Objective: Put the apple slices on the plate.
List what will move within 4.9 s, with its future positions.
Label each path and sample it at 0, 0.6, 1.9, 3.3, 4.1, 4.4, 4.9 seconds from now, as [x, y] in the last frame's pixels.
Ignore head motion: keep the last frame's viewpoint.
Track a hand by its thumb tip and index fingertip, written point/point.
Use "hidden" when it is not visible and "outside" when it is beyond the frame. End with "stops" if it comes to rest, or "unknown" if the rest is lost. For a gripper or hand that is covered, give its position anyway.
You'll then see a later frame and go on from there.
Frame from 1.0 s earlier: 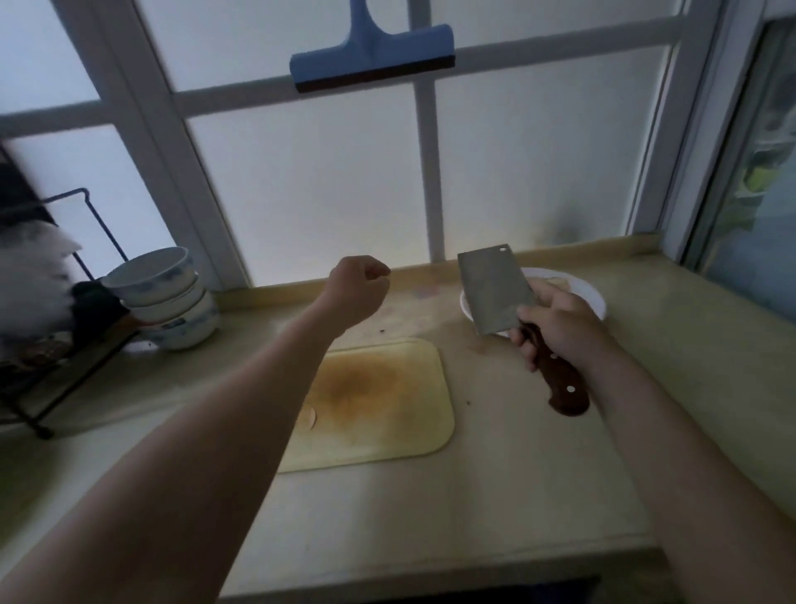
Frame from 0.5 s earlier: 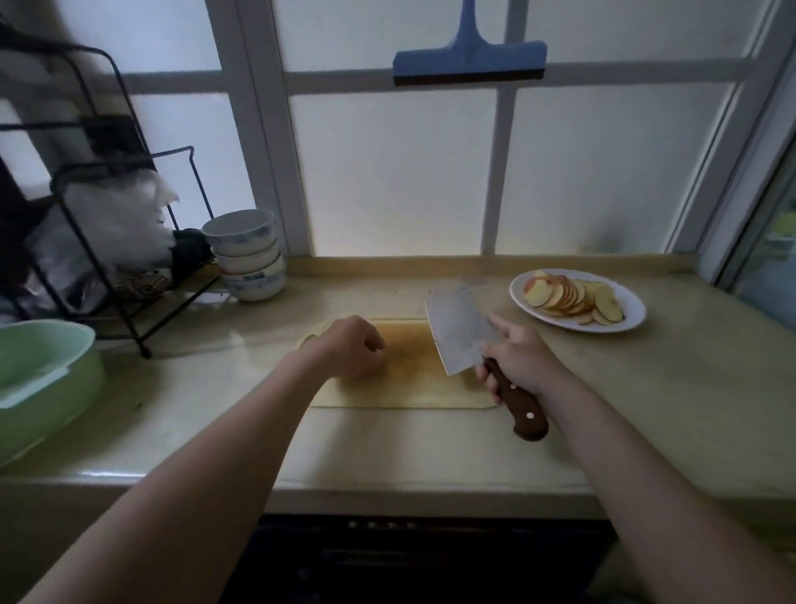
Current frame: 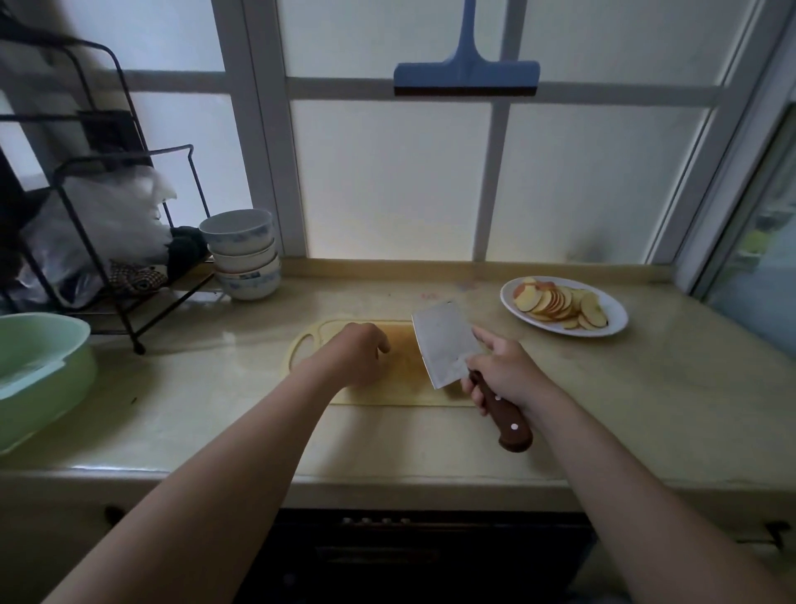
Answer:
cleaver with brown wooden handle: [465, 369] [499, 345] [605, 325] [598, 331] [592, 330] stops
few red-skinned apple slices: hidden hidden [601, 300] [594, 309] [591, 307] [582, 298] [574, 294]
left hand: [373, 354]/[387, 345] [394, 310]/[397, 293] [573, 276]/[573, 273] [576, 305]/[558, 295] [581, 307]/[572, 305] [565, 291]/[559, 295] [529, 258]/[535, 267]
right hand: [473, 363]/[462, 320] [505, 351]/[495, 318] [625, 326]/[621, 320] [612, 326]/[611, 321] [603, 337]/[610, 329] [601, 340]/[609, 331] [604, 333]/[610, 326]

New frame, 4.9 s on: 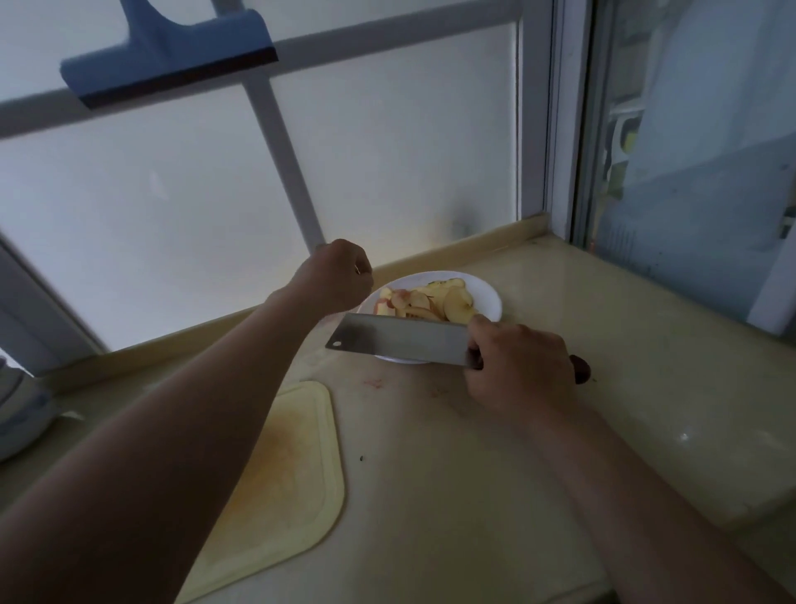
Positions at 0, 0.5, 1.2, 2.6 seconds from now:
cleaver with brown wooden handle: [448, 346] [411, 353] [332, 462] [343, 471]
left hand: [361, 275]/[370, 285] [261, 275]/[276, 285] [181, 418]/[192, 418] [187, 476]/[199, 458]
right hand: [468, 351]/[472, 339] [430, 361]/[437, 359] [355, 469]/[347, 473] [336, 464]/[382, 452]

